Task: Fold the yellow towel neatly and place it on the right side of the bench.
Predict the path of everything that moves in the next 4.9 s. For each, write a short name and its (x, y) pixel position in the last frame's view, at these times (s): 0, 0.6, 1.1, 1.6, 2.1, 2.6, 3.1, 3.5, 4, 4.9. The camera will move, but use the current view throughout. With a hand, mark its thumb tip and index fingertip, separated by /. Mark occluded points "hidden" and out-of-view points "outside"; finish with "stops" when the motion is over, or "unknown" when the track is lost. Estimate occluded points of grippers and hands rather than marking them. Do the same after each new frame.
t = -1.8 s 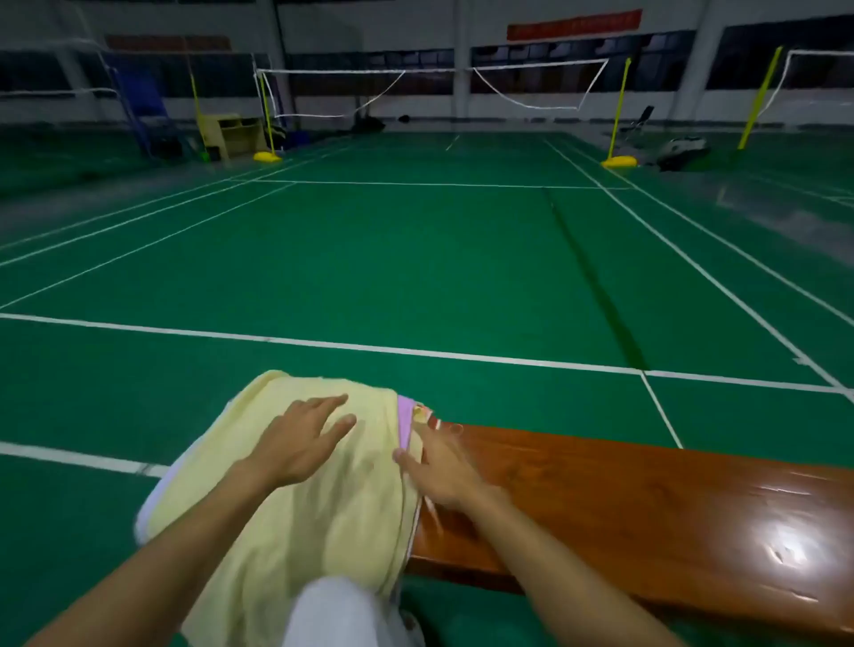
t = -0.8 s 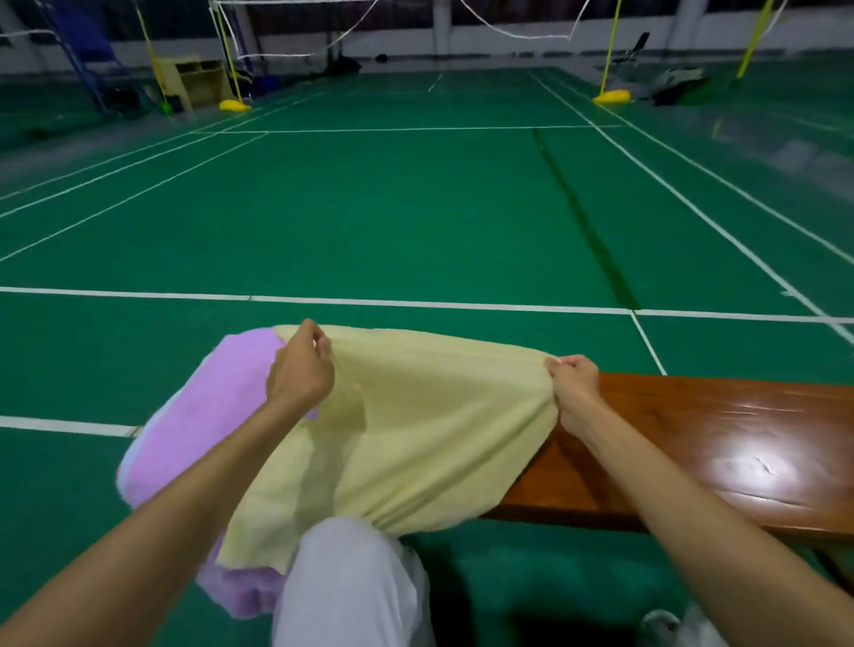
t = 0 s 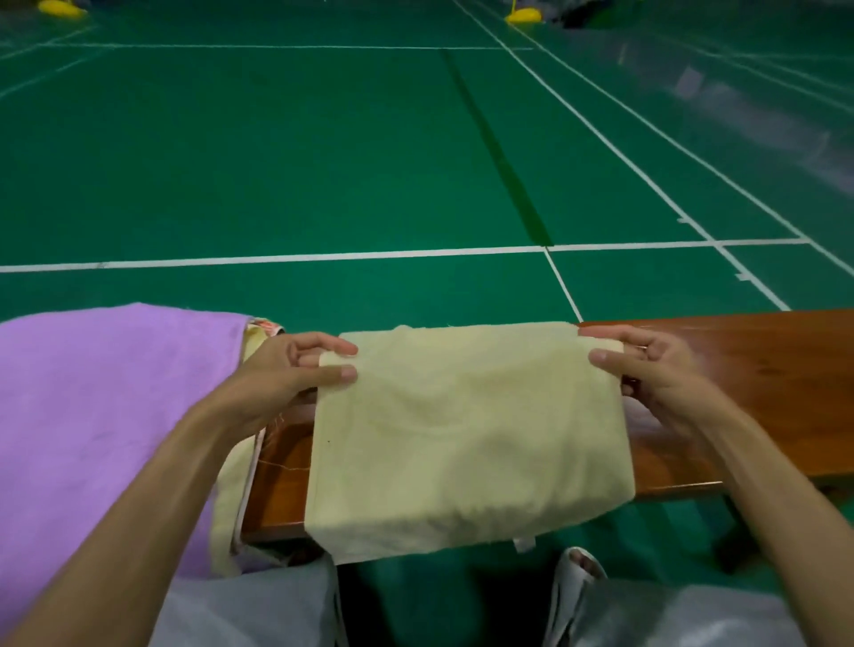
pale yellow towel: (470, 434) (459, 439) (474, 417) (441, 300) (462, 424) (456, 433) (444, 433) (444, 433) (451, 431) (464, 442)
left hand: (354, 374)/(359, 356) (321, 389)/(306, 381) (338, 325)/(326, 321) (316, 335)/(296, 321) (301, 525)/(307, 491) (368, 406)/(362, 399) (400, 412)/(379, 360) (365, 398)/(341, 364) (340, 403)/(334, 407) (334, 392)/(311, 374)
right hand: (592, 360)/(582, 336) (602, 390)/(600, 380) (587, 303)/(577, 303) (626, 318)/(631, 312) (641, 517)/(630, 513) (567, 393)/(577, 410) (484, 401)/(494, 351) (539, 375)/(563, 350) (561, 385)/(569, 392) (604, 389)/(598, 369)

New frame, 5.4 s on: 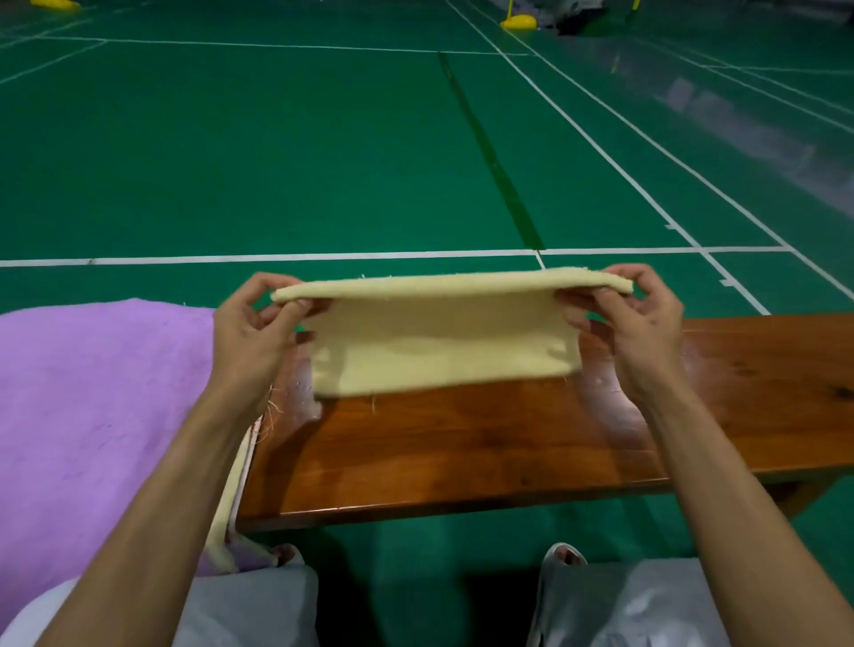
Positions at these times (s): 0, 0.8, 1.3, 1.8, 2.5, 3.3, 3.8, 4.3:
pale yellow towel: (447, 331) (444, 398) (444, 398) (448, 400) (466, 410) (428, 419) (420, 414) (420, 414)
left hand: (307, 303)/(304, 293) (357, 355)/(360, 357) (424, 399)/(403, 348) (437, 408)/(420, 348) (381, 345)/(425, 365) (388, 390)/(404, 377) (431, 420)/(424, 367) (418, 511)/(403, 406)
right hand: (591, 281)/(604, 279) (527, 378)/(524, 351) (487, 385)/(496, 343) (543, 386)/(559, 387) (479, 351)/(498, 264) (471, 389)/(491, 375) (422, 419)/(429, 360) (435, 490)/(440, 391)

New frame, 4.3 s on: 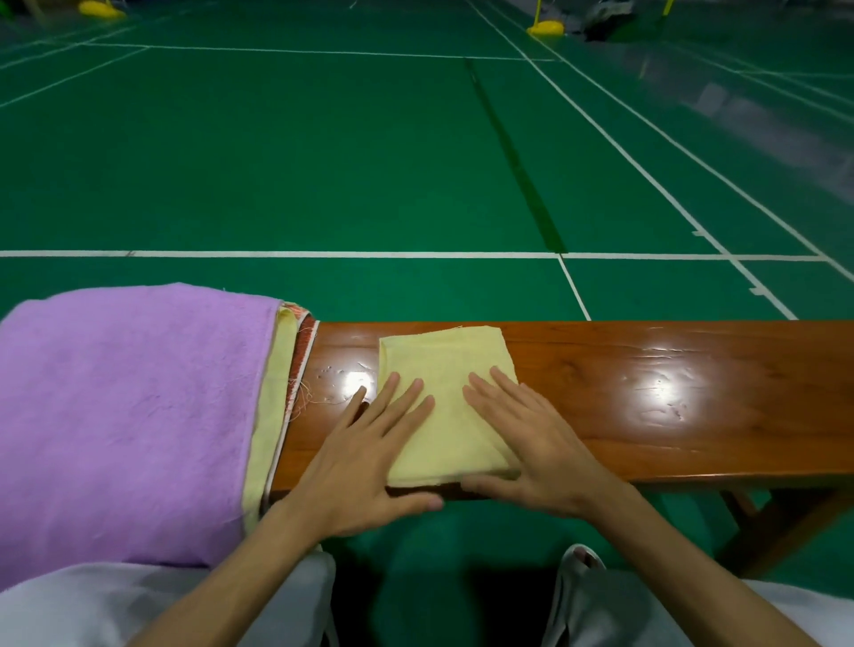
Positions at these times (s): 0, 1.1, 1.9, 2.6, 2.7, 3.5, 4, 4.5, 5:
pale yellow towel: (447, 404) (452, 384) (449, 376) (453, 377) (458, 375) (611, 345) outside outside outside
left hand: (444, 491)/(431, 391) (402, 364)/(387, 387) (430, 388)/(414, 349) (417, 365)/(385, 391) (434, 375)/(394, 383) (582, 319)/(548, 319) outside/(845, 292) outside (704, 350)/(685, 307)
right hand: (462, 472)/(468, 378) (505, 357)/(513, 384) (477, 393)/(476, 352) (512, 352)/(532, 374) (495, 358)/(526, 380) (680, 346)/(711, 293) outside outside (747, 359)/(760, 329)

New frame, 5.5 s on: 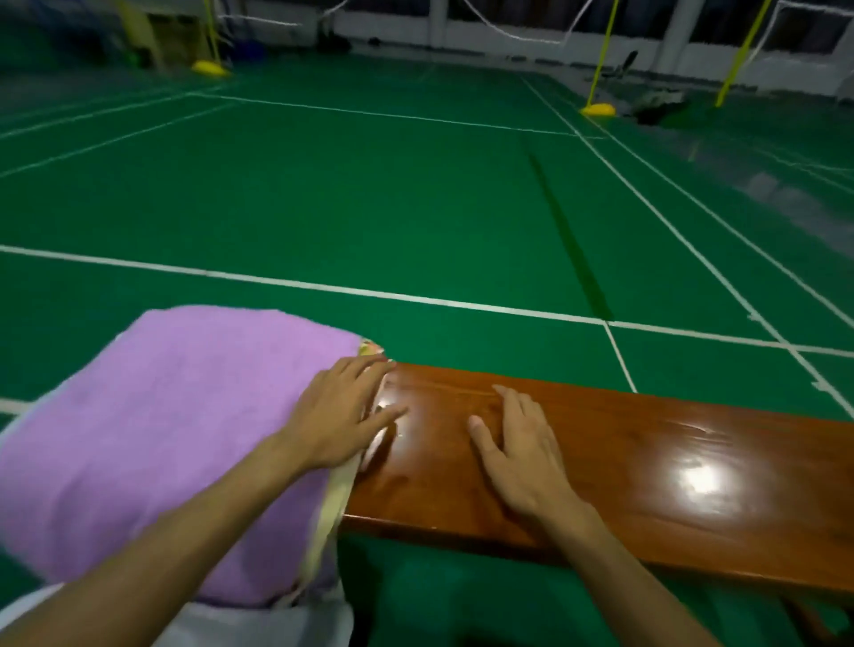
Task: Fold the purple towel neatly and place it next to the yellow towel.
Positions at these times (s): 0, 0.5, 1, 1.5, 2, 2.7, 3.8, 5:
purple towel: (173, 440) (173, 440) (212, 430) (494, 455) (558, 479) (538, 486) (541, 485) (576, 388)
left hand: (403, 403)/(390, 369) (165, 373)/(159, 367) (161, 367)/(161, 369) (432, 393)/(424, 403) (490, 432)/(471, 383) (490, 458)/(477, 398) (427, 433)/(434, 406) (459, 268)/(461, 255)
right hand: (475, 413)/(493, 383) (312, 410)/(329, 404) (385, 401)/(381, 408) (632, 427)/(625, 428) (668, 427)/(674, 426) (605, 465)/(636, 430) (681, 471)/(670, 443) (720, 295)/(721, 289)

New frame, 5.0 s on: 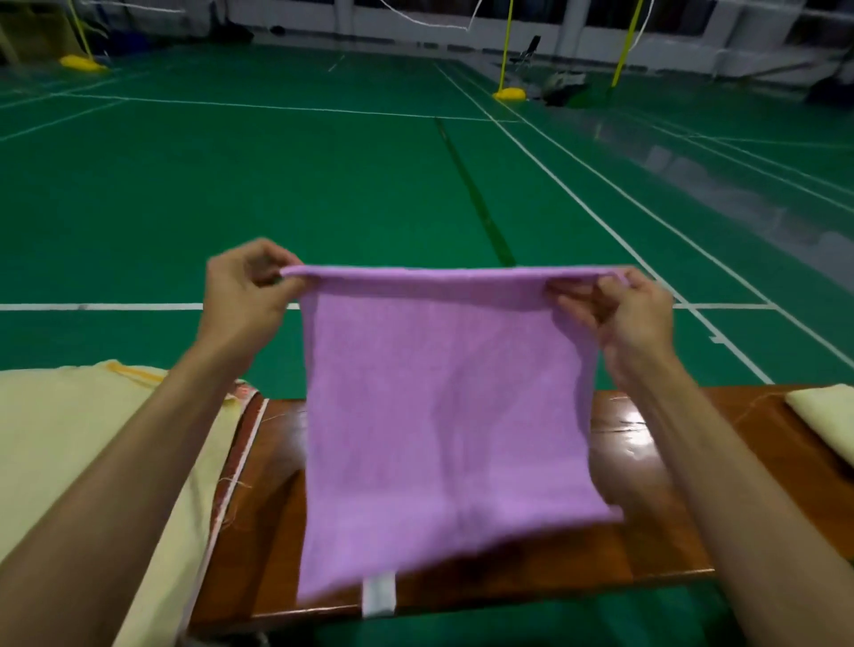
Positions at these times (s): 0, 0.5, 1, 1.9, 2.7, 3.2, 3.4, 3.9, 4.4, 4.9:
purple towel: (451, 414) (449, 465) (425, 533) (423, 515) (426, 513) (423, 512) (424, 513) (428, 516) (450, 522) (413, 364)
left hand: (308, 288)/(300, 275) (313, 509)/(320, 507) outside/(275, 641) (375, 503)/(359, 436) (311, 472)/(295, 495) (300, 465)/(299, 428) (294, 472)/(315, 467) (289, 489)/(282, 470) (294, 452)/(291, 456) (238, 366)/(253, 349)
right hand: (592, 285)/(590, 280) (602, 491)/(590, 497) (599, 638)/(594, 640) (492, 485)/(512, 431) (539, 453)/(549, 462) (550, 470)/(535, 455) (548, 477)/(536, 458) (557, 485)/(548, 459) (578, 431)/(578, 429) (587, 353)/(583, 341)

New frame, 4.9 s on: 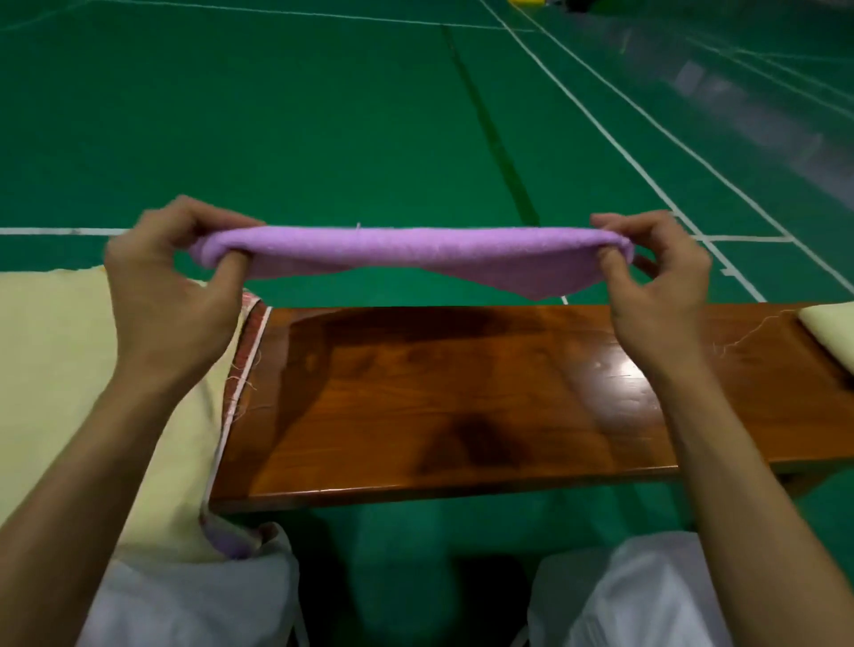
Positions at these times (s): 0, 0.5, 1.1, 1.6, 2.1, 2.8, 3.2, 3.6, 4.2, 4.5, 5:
purple towel: (420, 256) (427, 382) (427, 382) (437, 388) (459, 392) (415, 392) (410, 386) (416, 390) (404, 423) (407, 404) (416, 373)
left hand: (235, 250)/(249, 234) (328, 404)/(319, 386) (410, 384)/(399, 332) (421, 393)/(397, 340) (415, 372)/(410, 370) (391, 380)/(396, 368) (363, 384)/(361, 314) (394, 396)/(402, 342) (339, 509)/(373, 433) (332, 425)/(346, 424) (351, 348)/(353, 355)
right hand: (605, 246)/(602, 233) (611, 391)/(578, 391) (454, 378)/(456, 333) (529, 357)/(590, 300) (567, 345)/(574, 352) (477, 327)/(500, 302) (473, 366)/(480, 383) (418, 399)/(439, 338) (472, 502)/(442, 423) (476, 425)/(464, 414) (469, 344)/(493, 383)

